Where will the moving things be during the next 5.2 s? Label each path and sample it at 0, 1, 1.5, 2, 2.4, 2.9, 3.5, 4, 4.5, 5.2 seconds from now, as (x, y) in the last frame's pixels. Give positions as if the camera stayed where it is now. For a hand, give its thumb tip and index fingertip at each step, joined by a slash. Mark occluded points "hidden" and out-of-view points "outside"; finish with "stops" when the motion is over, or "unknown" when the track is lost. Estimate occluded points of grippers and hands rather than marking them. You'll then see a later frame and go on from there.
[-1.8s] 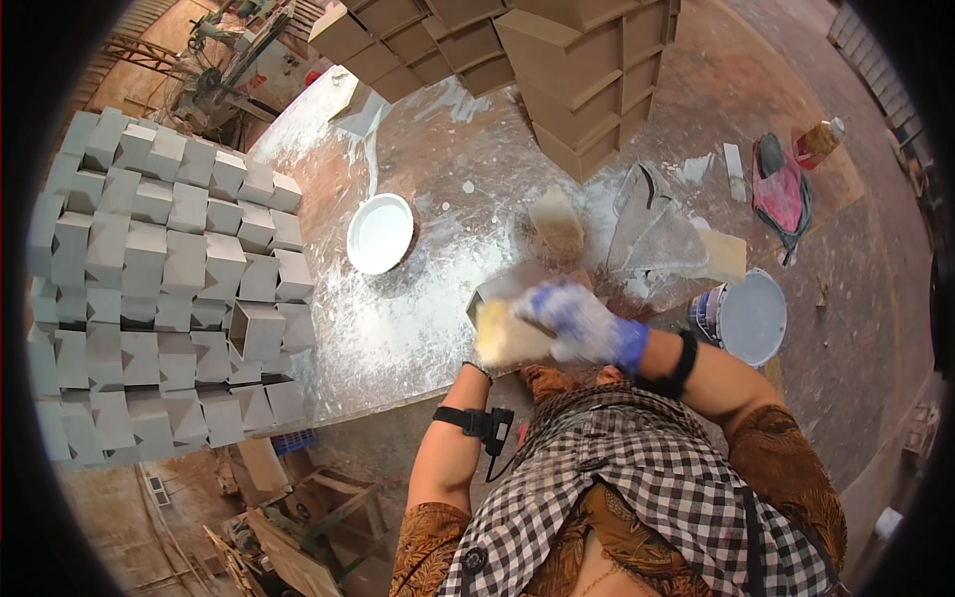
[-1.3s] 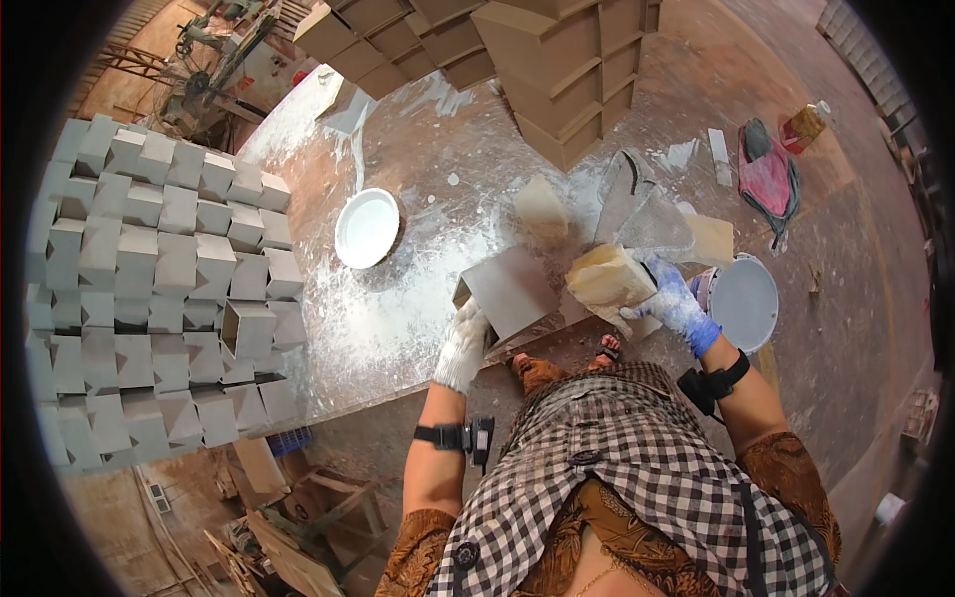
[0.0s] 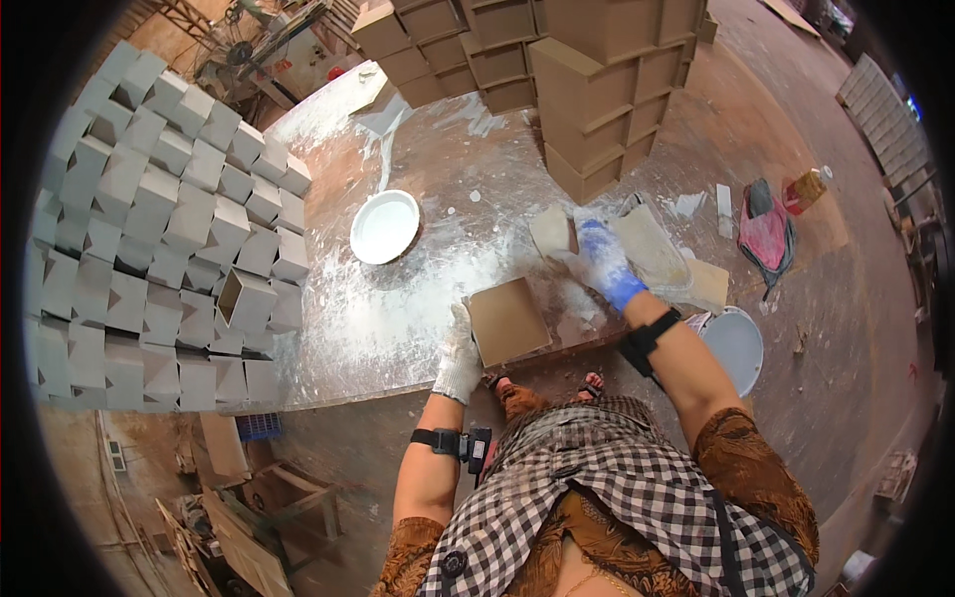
open square fiberboard box: (507, 321) (535, 312) (533, 303) (529, 307) (527, 308) (523, 310) (530, 310) (535, 313) (537, 311) (544, 301)
small beige rag: (554, 233) (529, 288) (542, 335) (545, 296) (528, 290) (537, 295) (543, 276) (528, 258) (522, 246) (551, 318)
left hand: (454, 303)/(490, 302) (497, 281)/(514, 284) (525, 332)/(526, 317) (538, 334)/(537, 322) (539, 320)/(541, 317) (539, 325)/(538, 324) (543, 330)/(542, 327) (539, 336)/(537, 330) (548, 328)/(547, 317) (573, 337)/(574, 329)
right hand: (563, 249)/(579, 206) (548, 302)/(543, 261) (568, 337)/(552, 321) (566, 298)/(560, 280) (560, 309)/(551, 277) (544, 322)/(542, 268) (560, 300)/(556, 281) (535, 281)/(531, 272) (535, 272)/(526, 258) (567, 329)/(558, 308)

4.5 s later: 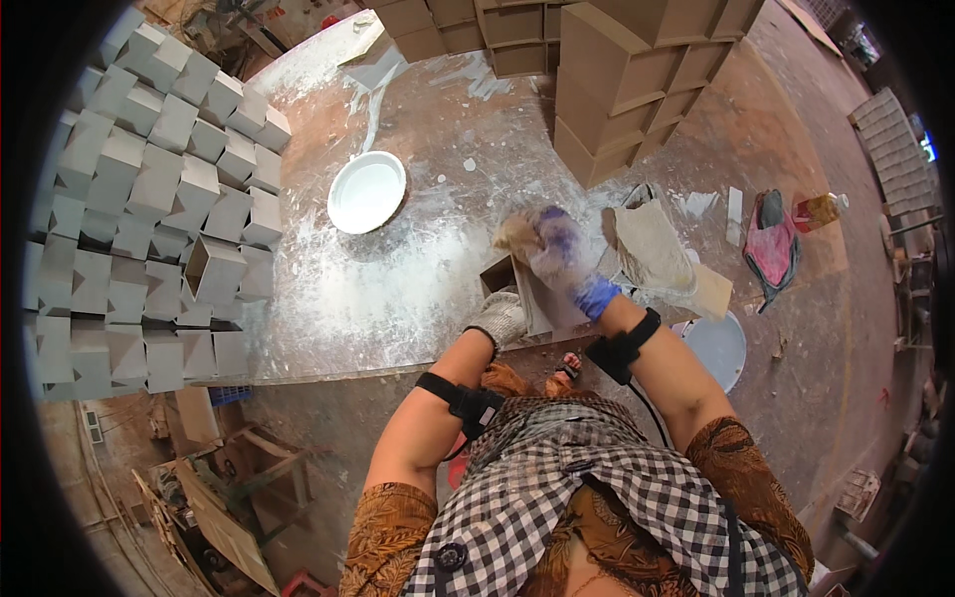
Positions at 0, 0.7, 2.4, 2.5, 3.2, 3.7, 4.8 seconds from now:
open square fiberboard box: (522, 294) (531, 284) (505, 289) (511, 290) (509, 275) (522, 290) (531, 288)
yellow sponge pad with cloth backing: (654, 245) (654, 245) (654, 245) (654, 245) (654, 245) (654, 245) (621, 244)
small beige rag: (518, 234) (551, 313) (582, 306) (585, 320) (558, 289) (566, 365) (602, 203)
left hand: (533, 314)/(532, 301) (558, 325)/(559, 315) (505, 305)/(512, 297) (506, 303)/(514, 297) (509, 289)/(517, 289) (518, 313)/(521, 304) (525, 307)/(522, 296)
right hand: (528, 260)/(519, 245) (560, 328)/(551, 305) (561, 321)/(556, 301) (561, 330)/(556, 309) (535, 310)/(535, 291) (551, 363)/(534, 341) (619, 252)/(642, 227)

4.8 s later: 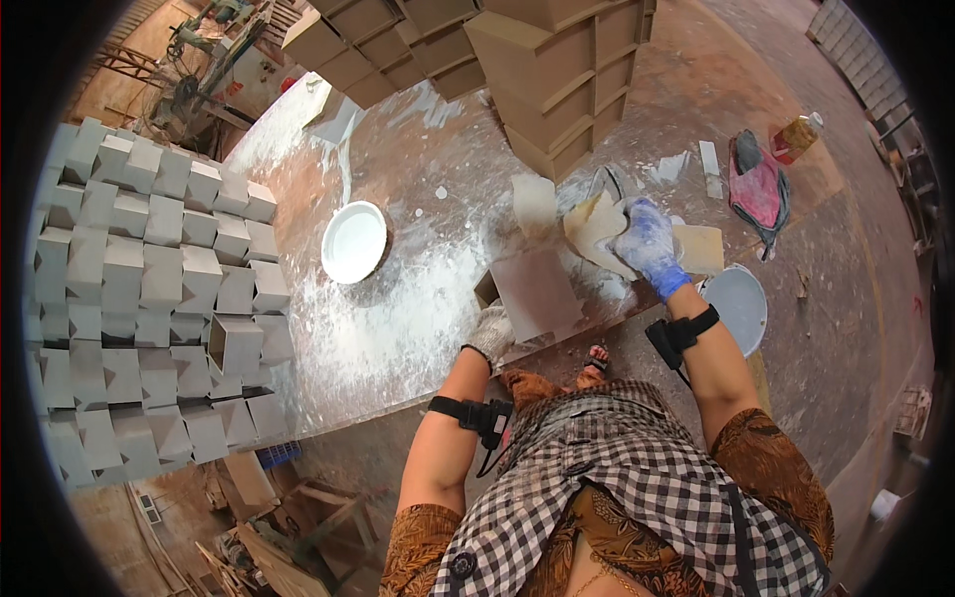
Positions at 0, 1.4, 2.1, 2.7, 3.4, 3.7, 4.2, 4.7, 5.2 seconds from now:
open square fiberboard box: (530, 294) (515, 289) (522, 274) (527, 277) (545, 296) (539, 277) (544, 292) (534, 286) (474, 314)
yellow sponge pad with cloth backing: (598, 231) (533, 291) (532, 315) (523, 305) (520, 235) (578, 335) (545, 234) (649, 299) (541, 275)
left hand: (527, 313)/(524, 303) (530, 310)/(530, 305) (541, 311)/(528, 285) (538, 309)/(530, 291) (556, 301)/(538, 285) (553, 314)/(542, 300) (539, 314)/(534, 301) (525, 308)/(531, 292) (452, 305)/(464, 299)
right hand: (601, 239)/(619, 208) (560, 306)/(551, 284) (563, 326)/(537, 290) (542, 312)/(529, 276) (543, 242)/(539, 221) (594, 339)/(589, 314) (573, 246)/(566, 223) (646, 311)/(658, 274) (553, 294)/(555, 246)

